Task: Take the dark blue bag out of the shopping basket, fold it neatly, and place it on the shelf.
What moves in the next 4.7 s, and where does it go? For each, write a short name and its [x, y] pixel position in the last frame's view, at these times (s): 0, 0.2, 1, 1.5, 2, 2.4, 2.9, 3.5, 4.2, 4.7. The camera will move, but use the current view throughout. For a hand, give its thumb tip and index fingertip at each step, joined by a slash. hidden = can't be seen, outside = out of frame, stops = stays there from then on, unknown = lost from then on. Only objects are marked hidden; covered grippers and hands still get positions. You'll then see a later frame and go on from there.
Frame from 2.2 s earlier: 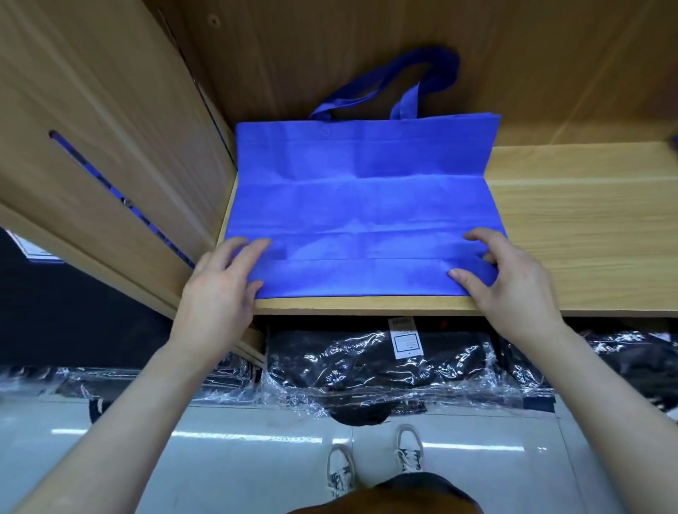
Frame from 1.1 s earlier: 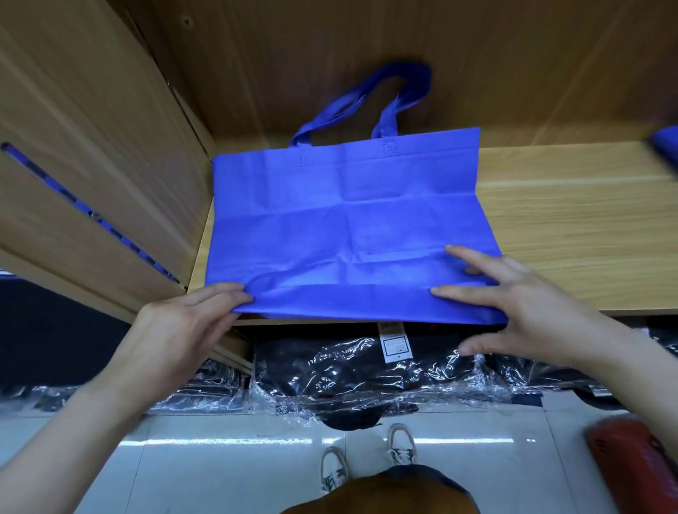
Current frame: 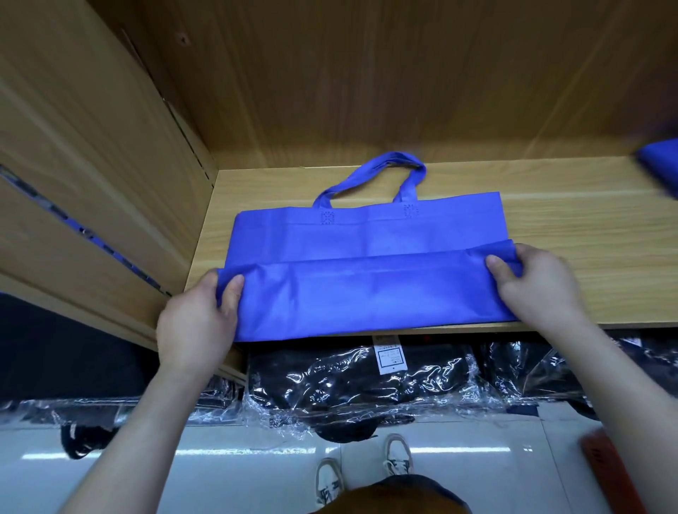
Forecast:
dark blue tote bag: [366, 270] [366, 271] [359, 274] [365, 259] [362, 272] [363, 277] [362, 267] [361, 301] [403, 261] [389, 270]
left hand: [237, 277]/[217, 301] [239, 279]/[219, 301] [273, 359]/[285, 287] [227, 299]/[237, 294] [213, 269]/[206, 284] [296, 303]/[296, 271] [294, 349]/[326, 286] [306, 453]/[353, 333] [378, 293]/[367, 291] [373, 304]/[350, 282]
right hand: [489, 257]/[495, 262] [490, 260]/[503, 268] [438, 349]/[428, 270] [489, 283]/[479, 270] [493, 237]/[504, 244] [502, 254]/[497, 224] [372, 345]/[371, 284] [392, 312]/[363, 300] [413, 282]/[409, 266] [406, 274]/[421, 228]

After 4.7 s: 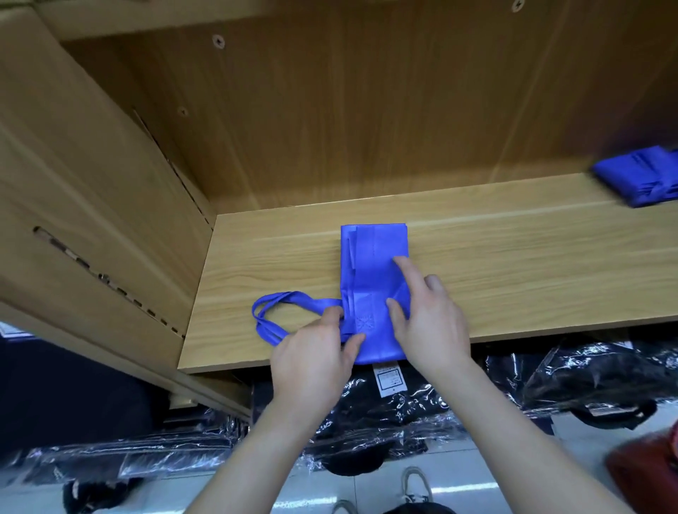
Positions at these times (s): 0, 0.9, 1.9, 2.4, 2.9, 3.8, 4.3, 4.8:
dark blue tote bag: [374, 291] [368, 297] [363, 303] [364, 300] [396, 313] [385, 309] [389, 303] [437, 284]
left hand: [361, 324]/[340, 306] [369, 376]/[370, 345] [357, 311]/[347, 318] [379, 295]/[347, 285] [368, 330]/[377, 331] [407, 316]/[381, 286] [392, 330]/[377, 298] [335, 340]/[330, 341]
right hand: [390, 294]/[399, 251] [390, 312]/[388, 269] [355, 255]/[344, 266] [396, 243]/[380, 251] [376, 267]/[381, 278] [409, 255]/[406, 253] [407, 265]/[403, 257] [447, 242]/[455, 266]

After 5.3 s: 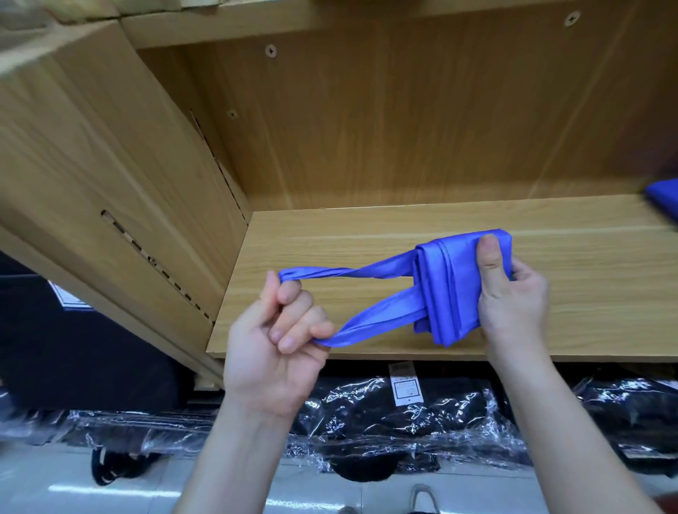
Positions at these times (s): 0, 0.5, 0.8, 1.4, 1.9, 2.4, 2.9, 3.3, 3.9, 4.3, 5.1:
dark blue tote bag: [458, 284] [449, 279] [461, 285] [432, 305] [421, 311] [406, 317] [387, 301] [385, 316] [375, 323] [374, 327] [366, 338]
left hand: [280, 266]/[284, 299] [381, 345]/[369, 293] [354, 324]/[346, 327] [371, 309]/[385, 234] [292, 242]/[334, 238] [375, 296]/[369, 291] [390, 339]/[376, 317] [344, 330]/[359, 315] [331, 321]/[334, 321] [349, 309]/[341, 313] [344, 301]/[340, 301]
right hand: [494, 230]/[474, 275] [470, 219]/[461, 267] [471, 226]/[451, 263] [430, 248]/[418, 286] [422, 255]/[438, 292] [403, 279]/[413, 279] [380, 302]/[400, 261] [397, 318]/[394, 262] [388, 324]/[379, 291] [389, 330]/[371, 292] [355, 322]/[362, 307]

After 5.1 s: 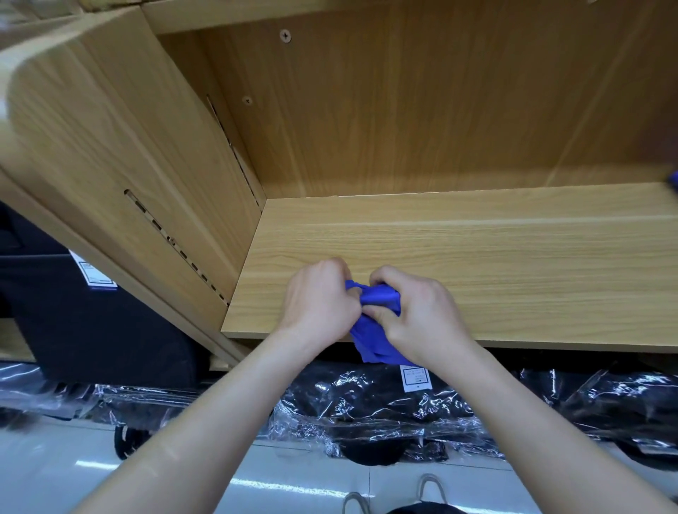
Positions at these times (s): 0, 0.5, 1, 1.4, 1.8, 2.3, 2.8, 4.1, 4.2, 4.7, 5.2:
dark blue tote bag: [375, 320] [364, 324] [390, 303] [397, 270] [382, 280] [393, 270] [380, 309] [510, 323] [536, 334] outside outside
left hand: [354, 284]/[350, 284] [351, 288]/[358, 274] [379, 281]/[396, 256] [389, 290]/[376, 303] [369, 261]/[371, 263] [389, 269]/[377, 276] [380, 265]/[383, 276] [481, 344]/[472, 314] [503, 340]/[502, 315] outside outside
right hand: [364, 304]/[371, 289] [365, 320]/[364, 306] [381, 279]/[387, 263] [411, 246]/[425, 242] [385, 272]/[390, 233] [422, 296]/[401, 258] [409, 312]/[381, 282] [545, 335]/[529, 315] [572, 351]/[549, 334] outside outside

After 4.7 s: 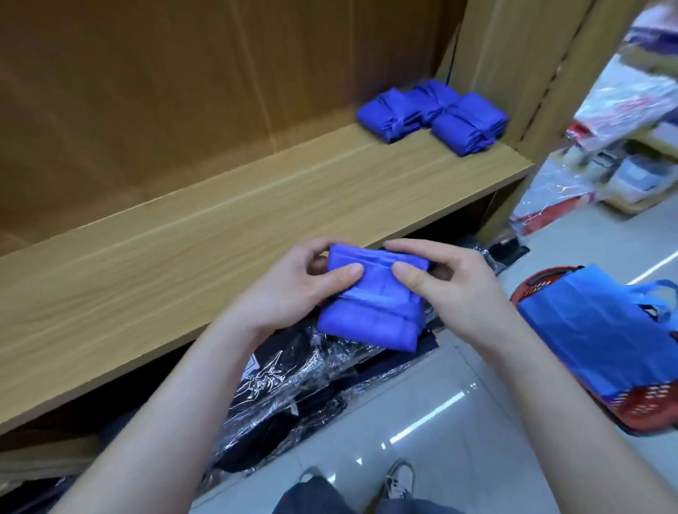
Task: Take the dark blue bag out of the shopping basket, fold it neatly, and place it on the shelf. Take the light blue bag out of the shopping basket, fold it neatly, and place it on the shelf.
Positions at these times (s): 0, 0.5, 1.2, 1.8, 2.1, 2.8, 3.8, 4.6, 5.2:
dark blue tote bag: [374, 297] [411, 184] [429, 151] [441, 140] [431, 142] stops
light blue tote bag: hidden hidden hidden hidden hidden hidden [677, 333] [633, 317] outside
light blue tote bag: [599, 331] [599, 331] [599, 331] [599, 331] [599, 331] [599, 331] [609, 322] [593, 321] [654, 277]
left hand: [361, 268]/[361, 253] [402, 160]/[404, 148] [435, 165]/[423, 145] [454, 125]/[447, 122] [537, 162]/[542, 164] [620, 286]/[629, 295] [616, 316]/[633, 317] [581, 301]/[577, 298] outside
right hand: [391, 267]/[385, 244] [446, 196]/[467, 149] [467, 147]/[474, 113] [510, 140]/[506, 123] [628, 206]/[615, 197] outside [654, 330]/[648, 331] [666, 347]/[669, 344] outside

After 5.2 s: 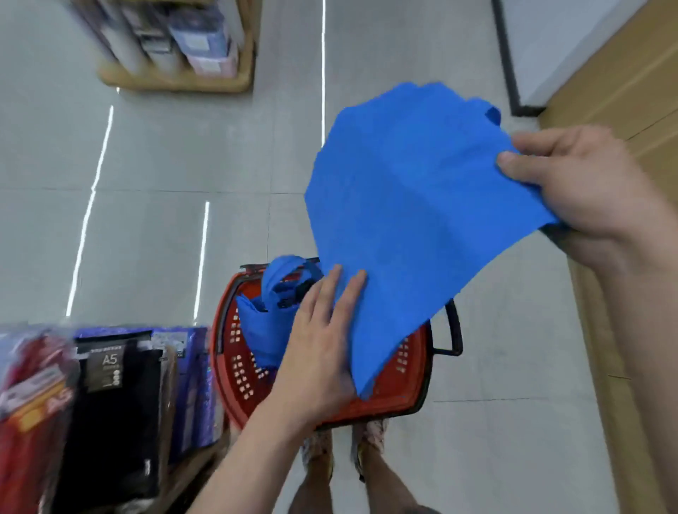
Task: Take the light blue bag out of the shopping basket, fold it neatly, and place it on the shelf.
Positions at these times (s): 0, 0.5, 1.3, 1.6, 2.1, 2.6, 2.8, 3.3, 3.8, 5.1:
light blue tote bag: [413, 212] [578, 396] outside hidden hidden hidden hidden hidden hidden hidden
left hand: [369, 350]/[359, 274] outside/[533, 317] unknown
right hand: [493, 165]/[475, 162] [656, 179]/outside outside/[639, 513] outside outside unknown

